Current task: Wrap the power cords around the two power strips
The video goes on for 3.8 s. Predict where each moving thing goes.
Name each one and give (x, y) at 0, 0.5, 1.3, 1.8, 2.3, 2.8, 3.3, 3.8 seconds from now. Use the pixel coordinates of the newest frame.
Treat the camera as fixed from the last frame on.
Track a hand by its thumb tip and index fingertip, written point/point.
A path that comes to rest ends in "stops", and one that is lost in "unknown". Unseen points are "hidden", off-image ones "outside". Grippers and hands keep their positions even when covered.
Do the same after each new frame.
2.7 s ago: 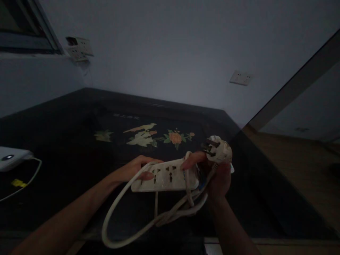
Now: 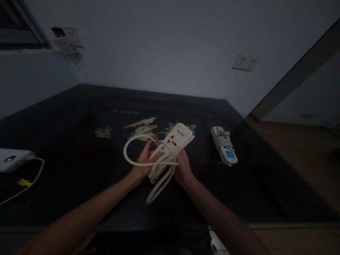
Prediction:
cream Philips power strip with cord: (171, 145) (173, 157) (162, 143) (162, 145) (164, 148) (163, 147) (165, 148) (164, 143)
left hand: (164, 153)/(155, 138) (166, 161)/(167, 144) (154, 146)/(152, 145) (154, 145)/(156, 145) (159, 149)/(156, 148) (158, 148)/(154, 145) (159, 149)/(156, 147) (157, 147)/(149, 142)
right hand: (167, 147)/(166, 143) (172, 139)/(170, 138) (204, 144)/(207, 145) (239, 152)/(244, 154) (191, 162)/(192, 157) (143, 194)/(141, 189) (167, 176)/(170, 169) (180, 168)/(186, 163)

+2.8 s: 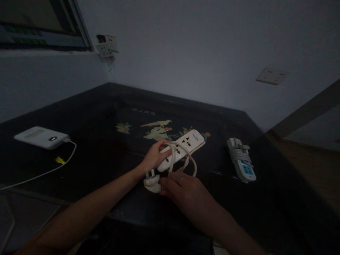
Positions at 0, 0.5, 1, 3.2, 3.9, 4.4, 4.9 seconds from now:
cream Philips power strip with cord: (181, 150) (182, 152) (182, 146) (170, 138) (176, 148) (180, 146) (193, 165)
left hand: (175, 150)/(171, 147) (176, 151)/(172, 149) (176, 149)/(167, 143) (164, 137)/(161, 140) (173, 146)/(169, 145) (172, 147)/(171, 144) (181, 166)/(181, 158)
right hand: (161, 192)/(159, 187) (183, 180)/(187, 173) (195, 174)/(202, 170) (269, 203)/(276, 202) unknown

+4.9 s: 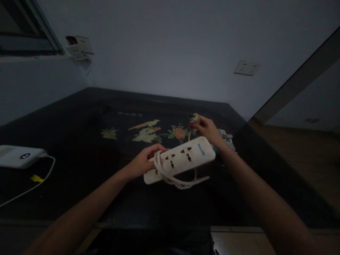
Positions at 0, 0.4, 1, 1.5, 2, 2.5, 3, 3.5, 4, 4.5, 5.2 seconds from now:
cream Philips power strip with cord: (180, 160) (184, 183) (172, 151) (164, 138) (190, 178) (186, 187) (188, 196) (187, 196) (182, 176) (181, 177) (175, 163)
left hand: (166, 163)/(167, 155) (171, 185)/(176, 173) (165, 154)/(163, 150) (156, 142)/(154, 141) (165, 180)/(165, 165) (168, 184)/(173, 172) (169, 188)/(176, 177) (170, 186)/(171, 175) (168, 172)/(170, 164) (168, 176)/(171, 166) (167, 162)/(169, 156)
right hand: (191, 123)/(191, 123) (157, 104)/(158, 105) unknown

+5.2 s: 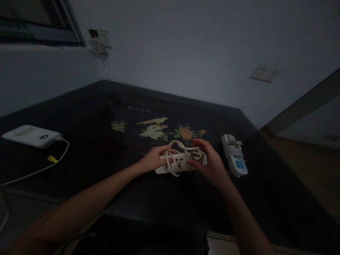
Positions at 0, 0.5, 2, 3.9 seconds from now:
cream Philips power strip with cord: (181, 162) (182, 158) (182, 154) (136, 124)
left hand: (173, 160)/(175, 155) (173, 158)/(174, 152) (171, 148)/(167, 141) (130, 130)/(122, 116)
right hand: (190, 158)/(193, 142) (193, 154)/(193, 147) (196, 163)/(198, 153) (186, 170)/(182, 172)

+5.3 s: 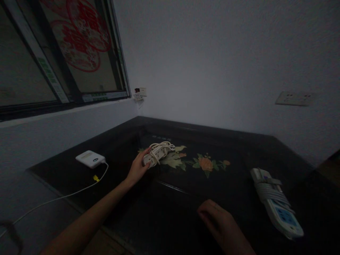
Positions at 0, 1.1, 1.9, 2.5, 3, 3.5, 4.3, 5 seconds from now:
cream Philips power strip with cord: (157, 154) (163, 155) (165, 154) (166, 156) (149, 151) (152, 152) (146, 155) (146, 155)
white power strip with blue sockets and grey cord: (275, 200) (275, 200) (275, 200) (275, 200) (275, 200) (275, 200) (243, 179) (208, 178)
left hand: (150, 162)/(150, 148) (153, 170)/(159, 157) (169, 158)/(169, 148) (164, 169)/(168, 154) (149, 160)/(150, 147) (161, 155)/(162, 145) (201, 201)/(204, 199) (198, 206)/(203, 210)
right hand: (202, 213)/(197, 218) (201, 214)/(197, 218) (202, 213)/(197, 218) (202, 214)/(198, 217) (202, 214)/(198, 218) (251, 180)/(250, 172) (238, 181)/(245, 172) (216, 184)/(217, 174)

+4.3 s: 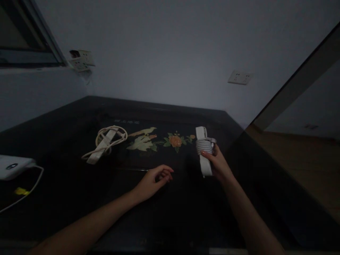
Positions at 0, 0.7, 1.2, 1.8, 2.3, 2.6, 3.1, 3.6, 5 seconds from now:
white power strip with blue sockets and grey cord: (205, 150) (174, 168) (173, 172) (175, 161) (173, 163) (176, 168) (170, 155) (161, 146) (163, 148)
left hand: (170, 176)/(173, 173) (167, 182)/(173, 182) (161, 178)/(173, 184) (163, 164)/(164, 168) (157, 162)/(158, 167) (155, 164)/(157, 168) (149, 155)/(152, 163) (145, 150)/(148, 155) (149, 151)/(148, 157)
right hand: (201, 150)/(206, 142) (183, 158)/(184, 148) (183, 165)/(178, 150) (186, 155)/(183, 146) (186, 159)/(182, 150) (199, 148)/(190, 151) (185, 159)/(182, 158) (194, 150)/(191, 148) (192, 157)/(184, 156)

